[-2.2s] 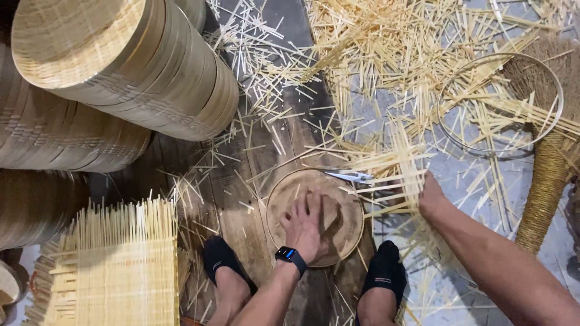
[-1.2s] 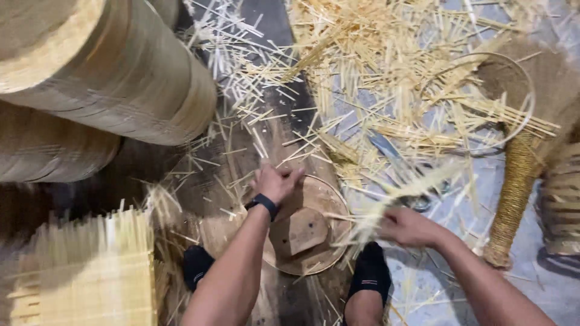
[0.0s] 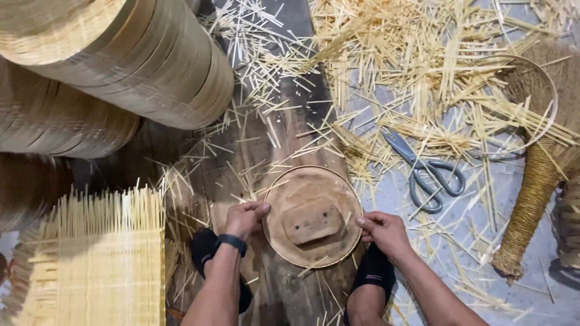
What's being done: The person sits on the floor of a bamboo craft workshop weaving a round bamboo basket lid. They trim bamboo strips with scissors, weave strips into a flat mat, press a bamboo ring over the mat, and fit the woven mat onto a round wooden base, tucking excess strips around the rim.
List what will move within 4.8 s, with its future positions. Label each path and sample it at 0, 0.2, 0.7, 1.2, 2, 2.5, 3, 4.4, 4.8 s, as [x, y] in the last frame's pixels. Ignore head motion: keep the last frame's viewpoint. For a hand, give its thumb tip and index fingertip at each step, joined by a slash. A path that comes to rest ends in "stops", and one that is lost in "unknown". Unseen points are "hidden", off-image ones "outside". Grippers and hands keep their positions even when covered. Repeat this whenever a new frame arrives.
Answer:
round wooden mold: [313, 217] [315, 217] [314, 201] [341, 203] [353, 206] [386, 234] [339, 210] [298, 206] [298, 206]
round woven bamboo lid: [313, 217] [315, 217] [315, 199] [332, 189] [342, 193] [296, 204] [273, 188] outside outside
left hand: [267, 205]/[266, 206] [270, 204]/[266, 206] [283, 231]/[290, 226] [307, 216]/[299, 194] [316, 218]/[313, 203] [251, 197]/[256, 188] [208, 170]/[215, 170] [68, 43]/[81, 32] [88, 60]/[94, 39]
right hand: [359, 219]/[358, 219] [362, 219]/[360, 220] [354, 227]/[351, 230] [324, 235]/[354, 197] [343, 227]/[365, 203] [417, 239]/[394, 205] [378, 220]/[356, 214] [352, 241]/[353, 236] [351, 240]/[352, 236]

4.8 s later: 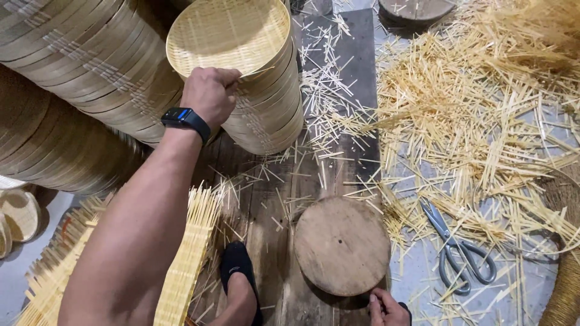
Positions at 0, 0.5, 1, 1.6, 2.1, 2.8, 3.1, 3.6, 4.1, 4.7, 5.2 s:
round woven bamboo lid: [228, 36] [228, 60] stops
woven bamboo mat: [188, 254] [143, 264] [155, 270] [352, 247] [355, 244] [352, 237] [351, 237] [352, 259] stops
thin bamboo ring: [546, 213] [546, 213] [546, 213] [546, 213] [546, 213] [549, 211] [541, 220] [503, 267] outside [396, 311] [371, 287]
left hand: [232, 87]/[241, 75] [202, 281]/[172, 255] [200, 260]/[204, 244] [322, 261]/[304, 235] [323, 259]/[306, 234] [334, 292]/[354, 256] [331, 287]/[351, 253] [458, 274]/[474, 253] [392, 275]/[401, 311] [311, 225]/[329, 235] [303, 214]/[308, 227]
right hand: [373, 297]/[374, 293] [371, 297]/[373, 292] [385, 286]/[379, 282] [423, 268]/[426, 279] [383, 268]/[401, 251] [536, 266]/[549, 250] outside [488, 283]/[501, 269] outside/[399, 325] [472, 249]/[458, 242] [462, 248]/[435, 252]

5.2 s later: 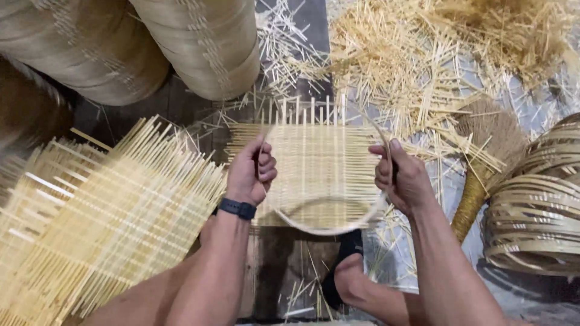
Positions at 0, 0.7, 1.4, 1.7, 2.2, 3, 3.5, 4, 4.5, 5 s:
woven bamboo mat: [308, 172] [308, 172] [308, 172] [308, 172] [308, 172] [311, 139] [312, 152] [311, 147] [309, 158] [345, 115]
thin bamboo ring: [324, 170] [306, 176] [309, 182] [309, 176] [309, 175] [311, 152] [312, 161] [310, 154] [308, 164] [349, 135]
left hand: [258, 136]/[264, 148] [261, 173]/[256, 171] [266, 183]/[259, 179] [264, 182]/[259, 178] [267, 168]/[260, 164] [306, 131]/[306, 135] [307, 132]/[296, 143] [295, 131]/[292, 125] [276, 137]/[276, 150] [321, 153]/[318, 136]
right hand: [391, 145]/[371, 155] [349, 172]/[354, 163] [349, 175]/[354, 171] [351, 176]/[354, 174] [339, 171]/[347, 162] [316, 133]/[316, 122] [329, 133]/[333, 147] [300, 120]/[301, 123] [289, 128]/[298, 133] [424, 196]/[427, 198]

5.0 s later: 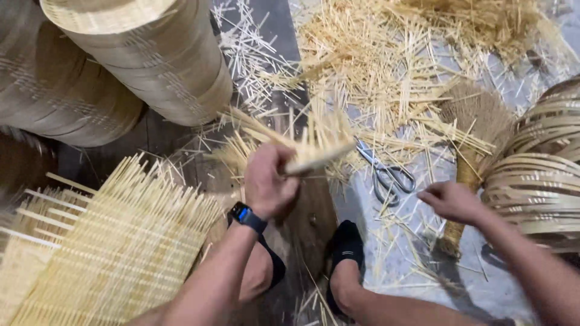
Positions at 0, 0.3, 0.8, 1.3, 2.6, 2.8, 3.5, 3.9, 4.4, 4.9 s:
metal scissors: [379, 168] [385, 167] [395, 190] [358, 183] [352, 176] [347, 171] [335, 171] [333, 169] [340, 179] [344, 178]
round wooden mold: hidden [300, 187] [301, 186] [301, 195] [300, 200] [300, 198] [301, 199] [298, 199] [291, 201] [292, 198]
woven bamboo mat: [295, 149] [292, 185] [298, 184] [303, 195] [298, 196] [297, 194] [298, 196] [296, 197] stops
thin bamboo ring: [313, 161] [300, 187] [301, 186] [301, 193] [300, 198] [300, 196] [301, 199] [298, 199] [291, 200] [292, 198]
left hand: [296, 175]/[289, 159] [272, 227]/[278, 218] [318, 189]/[287, 161] [311, 214]/[302, 171] [325, 198]/[288, 177] [320, 196]/[291, 173] [310, 222]/[312, 179] [306, 215]/[292, 177] [306, 223]/[301, 181] [310, 218]/[303, 186]
right hand: [419, 199]/[424, 199] [396, 197]/[406, 184] [382, 213]/[386, 215] [360, 198]/[370, 182] [351, 187]/[363, 170] [353, 183]/[358, 170] [354, 191]/[360, 176] [356, 187]/[358, 175] [360, 190]/[362, 185] [350, 184]/[354, 165]

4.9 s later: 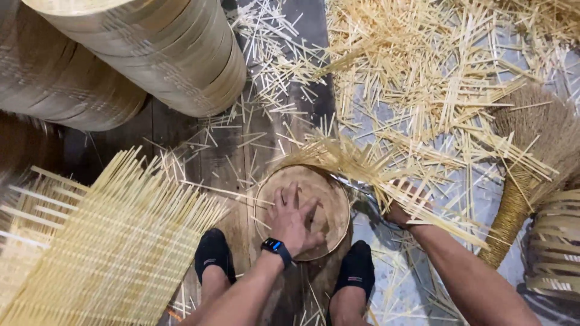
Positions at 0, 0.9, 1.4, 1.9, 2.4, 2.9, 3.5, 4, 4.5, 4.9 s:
metal scissors: [364, 190] [363, 195] [346, 181] [347, 185] [448, 124] [405, 178] stops
round wooden mold: [303, 214] [304, 212] [302, 218] [305, 221] [311, 221] [317, 222] [312, 219] [310, 214] [308, 210] [311, 208]
woven bamboo mat: [303, 212] [304, 212] [302, 218] [305, 221] [311, 221] [316, 223] [312, 220] [311, 214] [308, 210] [310, 208]
thin bamboo ring: [303, 213] [304, 212] [302, 218] [305, 221] [311, 221] [316, 223] [312, 220] [311, 214] [308, 210] [310, 208]
bunch of bamboo offcuts: [376, 177] [379, 178] [373, 196] [379, 202] [486, 111] [458, 112] stops
left hand: [321, 236]/[316, 199] [323, 230]/[303, 180] [308, 240]/[317, 190] [304, 249]/[324, 201] [280, 173]/[279, 153] [306, 178]/[301, 178] [270, 203]/[265, 200] [264, 205]/[268, 203] [284, 233]/[288, 231] [295, 240]/[295, 232]
right hand: [371, 196]/[377, 175] [362, 195]/[364, 176] [376, 187]/[371, 179] [375, 185]/[377, 187] [424, 140]/[436, 156] [348, 209]/[349, 207] [351, 227]/[352, 228] [354, 224]/[347, 220] [350, 223]/[348, 236] [347, 224]/[344, 230]

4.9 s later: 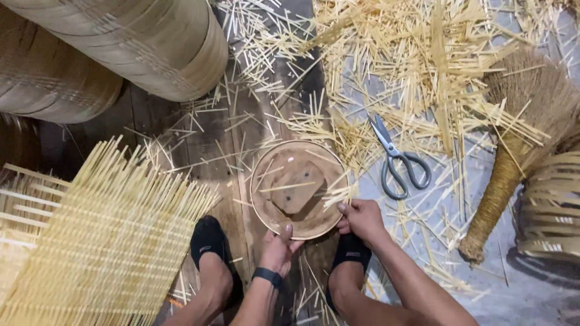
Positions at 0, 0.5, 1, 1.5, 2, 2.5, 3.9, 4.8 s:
round wooden mold: [301, 190] [326, 168] [343, 176] [333, 184] [310, 189] [286, 194] stops
woven bamboo mat: [301, 190] [314, 161] [320, 169] [255, 161] [286, 178] [313, 108] outside outside
thin bamboo ring: [301, 190] [314, 161] [320, 169] [255, 161] [286, 178] [313, 108] outside outside
woven bamboo mat: [109, 237] [109, 237] [109, 237] [109, 237] [109, 237] [109, 237] [106, 245] [101, 249]
left hand: [288, 223]/[288, 215] [287, 195]/[283, 162] [296, 153]/[294, 136] [184, 127]/[200, 139] [278, 156]/[273, 148] [267, 169]/[281, 152] [169, 256]/[156, 220] [177, 261]/[146, 224]
right hand: [339, 203]/[337, 209] [308, 212]/[345, 152] [330, 204]/[347, 164] [353, 204]/[347, 191] [367, 209]/[380, 194] [338, 227]/[343, 218] [334, 225]/[337, 221] [335, 224]/[337, 220]

